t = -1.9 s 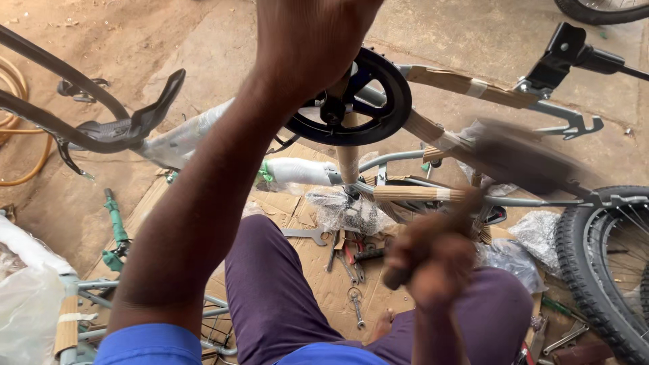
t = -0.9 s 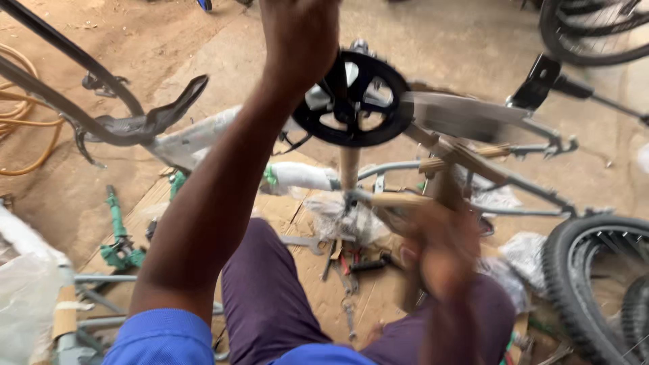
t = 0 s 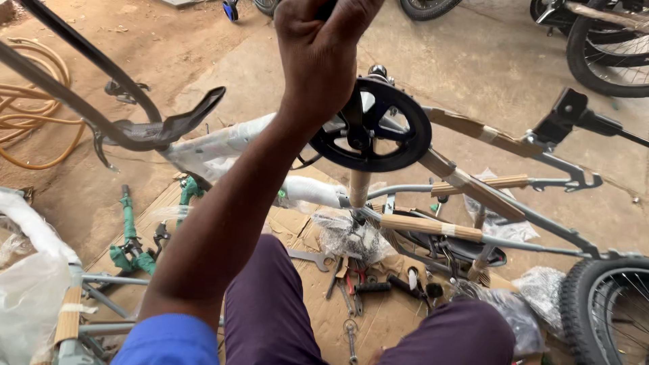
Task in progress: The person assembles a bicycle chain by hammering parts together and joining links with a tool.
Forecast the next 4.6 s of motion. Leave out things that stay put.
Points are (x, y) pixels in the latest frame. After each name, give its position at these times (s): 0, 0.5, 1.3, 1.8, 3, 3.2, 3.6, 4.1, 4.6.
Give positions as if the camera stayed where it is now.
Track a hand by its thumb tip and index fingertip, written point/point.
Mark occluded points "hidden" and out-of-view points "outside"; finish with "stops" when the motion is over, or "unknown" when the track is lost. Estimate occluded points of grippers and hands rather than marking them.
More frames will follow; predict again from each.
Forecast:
hammer with wooden handle: (453, 217) (447, 238) (327, 269) (318, 266) (312, 303) (322, 313) (348, 310) stops
black crankset with chainring: (367, 125) (354, 130) (483, 126) (381, 132) (353, 136) (363, 136) (358, 129) stops
small piece of cardboard wrapping: (437, 163) (437, 163) (437, 163) (437, 163) (437, 163) (437, 163) (437, 163) (432, 170) (412, 170)
left hand: outside/(379, 11) (328, 13)/(307, 16) (355, 185)/(368, 168) (309, 204)/(313, 176) (260, 171)/(250, 148) (295, 200)/(279, 175) (314, 235)/(315, 229) (381, 207)/(383, 205) (383, 166)/(400, 168)
right hand: (414, 239)/(406, 208) (405, 264)/(402, 246) (339, 299)/(339, 291) (334, 293)/(333, 286) (336, 324)/(331, 314) (331, 318)/(330, 307) (416, 187)/(442, 172) (417, 182)/(422, 179) (436, 196)/(456, 169)

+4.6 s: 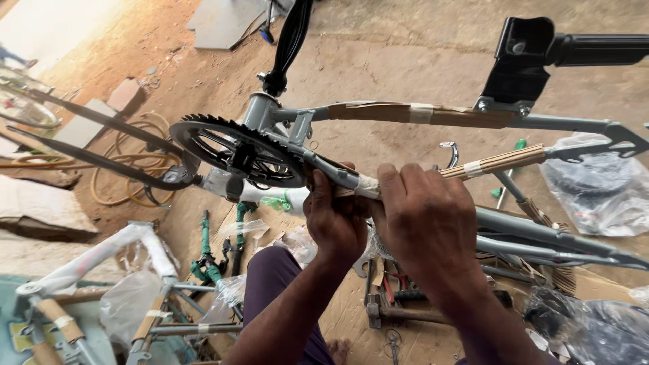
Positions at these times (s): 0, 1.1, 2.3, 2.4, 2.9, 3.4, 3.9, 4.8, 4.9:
black crankset with chainring: (240, 152) (240, 152) (239, 150) (238, 154) (242, 150) (248, 156) (267, 151) stops
small piece of cardboard wrapping: (335, 177) (366, 334) hidden hidden hidden hidden hidden hidden hidden
small metal nut: hidden hidden hidden hidden hidden hidden (313, 272) (284, 213) (280, 204)
left hand: (317, 177)/(343, 174) (379, 330)/(369, 318) (228, 198)/(222, 177) (292, 217)/(294, 203) (217, 194)/(200, 167) (179, 172)/(146, 134) (304, 248)/(318, 236) (258, 256)/(291, 231) (267, 237)/(288, 214)
right hand: (378, 201)/(392, 165) (388, 196)/(407, 181) (424, 223)/(434, 196) (422, 226)/(433, 196) (424, 220)/(433, 188) (425, 221)/(433, 188) (339, 304)/(341, 304) (279, 258)/(274, 257) (283, 210)/(285, 212)

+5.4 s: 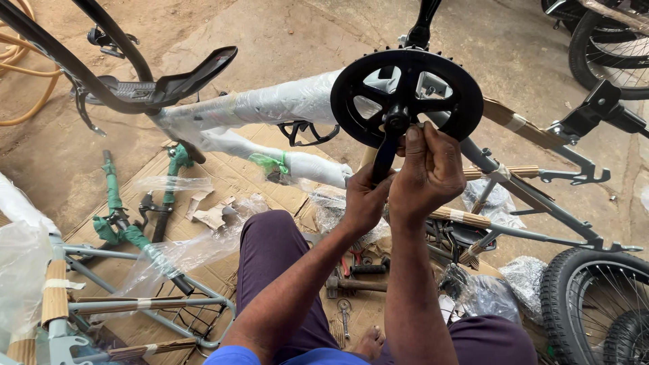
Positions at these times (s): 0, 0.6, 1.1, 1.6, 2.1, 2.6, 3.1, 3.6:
black crankset with chainring: (406, 99) (395, 100) (406, 103) (421, 106) (412, 106) (411, 109) stops
left hand: (395, 176)/(396, 176) (397, 178)/(399, 180) (392, 179)/(388, 183) stops
right hand: (415, 130)/(419, 124) (409, 130)/(413, 115) (417, 131)/(417, 120) (420, 128)/(424, 121) (418, 136)/(418, 125) (419, 138)/(426, 126) (435, 139)/(408, 167) (463, 161)/(409, 165)

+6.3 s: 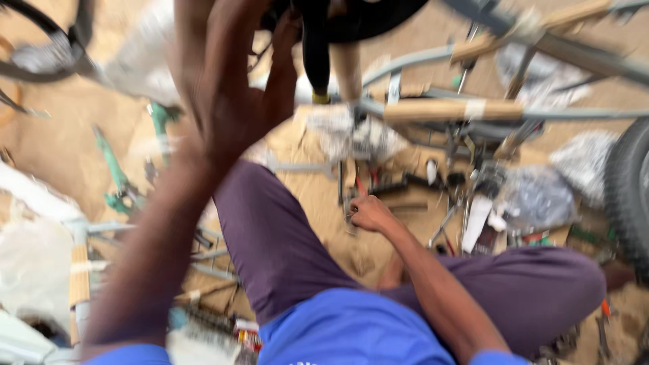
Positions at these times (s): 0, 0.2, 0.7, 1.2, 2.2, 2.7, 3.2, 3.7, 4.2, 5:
hammer with wooden handle: (390, 210) (390, 210) (390, 210) (390, 210) (390, 210) (390, 210) (390, 210) (373, 217) (411, 219) outside
black crankset with chainring: (330, 15) (330, 15) outside outside outside outside outside outside (275, 46) (285, 39)
small silver spanner: (352, 211) (360, 161) (334, 32) (319, 45) (327, 24) (286, 22) (351, 209) (372, 240) stops
left hand: (264, 17)/(238, 2) (289, 70)/(296, 64) (293, 74)/(318, 104) (300, 72)/(318, 98) (300, 82)/(324, 103) (309, 83)/(325, 102) (280, 79)/(282, 100) (229, 50)/(214, 60) (271, 99)/(262, 96) (305, 95)/(281, 91)
right hand: (353, 215)/(351, 210) (367, 152)/(360, 140) (360, 46)/(345, 56) (347, 65)/(314, 82) (347, 54)/(319, 74) (310, 59)/(280, 58) (353, 216)/(359, 217) (371, 222)/(377, 216) (444, 242)/(423, 210) (455, 10)/outside

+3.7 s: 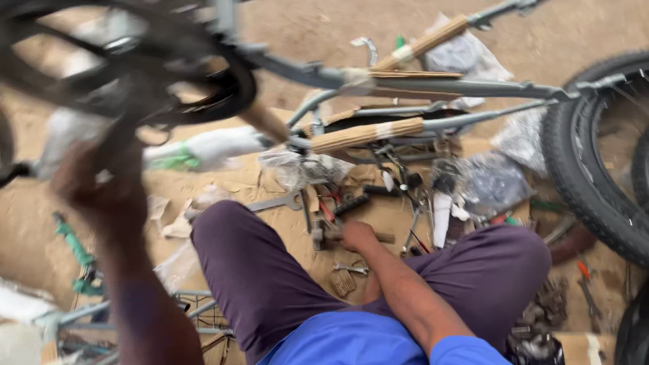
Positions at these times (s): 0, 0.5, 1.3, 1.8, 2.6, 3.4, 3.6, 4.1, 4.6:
hammer with wooden handle: (343, 236) (406, 170) outside outside outside outside outside outside outside
black crankset with chainring: (122, 61) (171, 126) (175, 120) (191, 140) (189, 138) (173, 34) (187, 87) outside outside
left hand: (127, 141)/(113, 153) (190, 166)/(181, 165) (221, 156)/(196, 158) (289, 187)/(286, 172) (307, 205)/(286, 174) (270, 139)/(242, 108) (60, 132)/(27, 112) (229, 66)/(151, 55) outside/(255, 32)
right hand: (343, 242)/(349, 233) (379, 266)/(358, 238) (315, 69)/(293, 21) (322, 83)/(297, 32) (324, 89)/(299, 41) (326, 85)/(303, 39) (329, 86)/(305, 40) (332, 86)/(305, 38) (338, 80)/(301, 41)

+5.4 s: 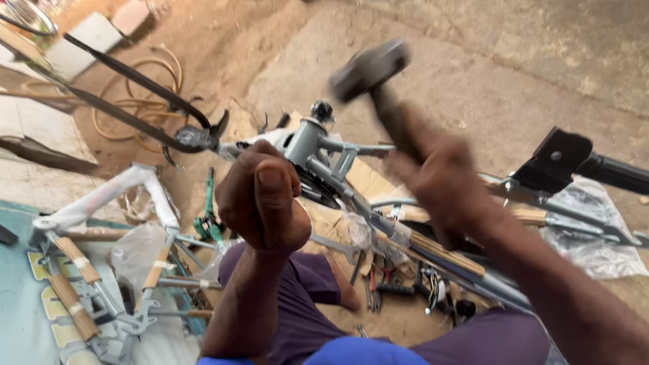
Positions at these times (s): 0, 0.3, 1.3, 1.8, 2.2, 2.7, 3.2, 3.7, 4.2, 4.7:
hammer with wooden handle: (385, 101) (385, 154) (373, 177) (373, 175) (374, 175) (377, 176) (383, 173) (378, 173) (378, 174) (371, 178)
black crankset with chainring: (307, 186) (296, 187) (289, 183) (291, 187) (293, 180) (294, 184) (304, 178) (293, 181) (293, 180) (290, 185)
left hand: (262, 179)/(286, 190) (192, 148)/(236, 171) (168, 136)/(176, 129) (328, 241)/(317, 214) (283, 211)/(277, 179) (283, 219)/(278, 190) (244, 188)/(216, 152) (362, 253)/(362, 253) (228, 175)/(229, 162) (400, 263)/(409, 249)
right hand: (392, 163)/(391, 114) (402, 206)/(402, 148) (399, 221)/(385, 167) (401, 220)/(386, 165) (402, 220)/(384, 162) (404, 218)/(391, 164) (410, 219)/(396, 162) (410, 219)/(392, 161) (410, 219)/(391, 163) (404, 219)/(383, 167)

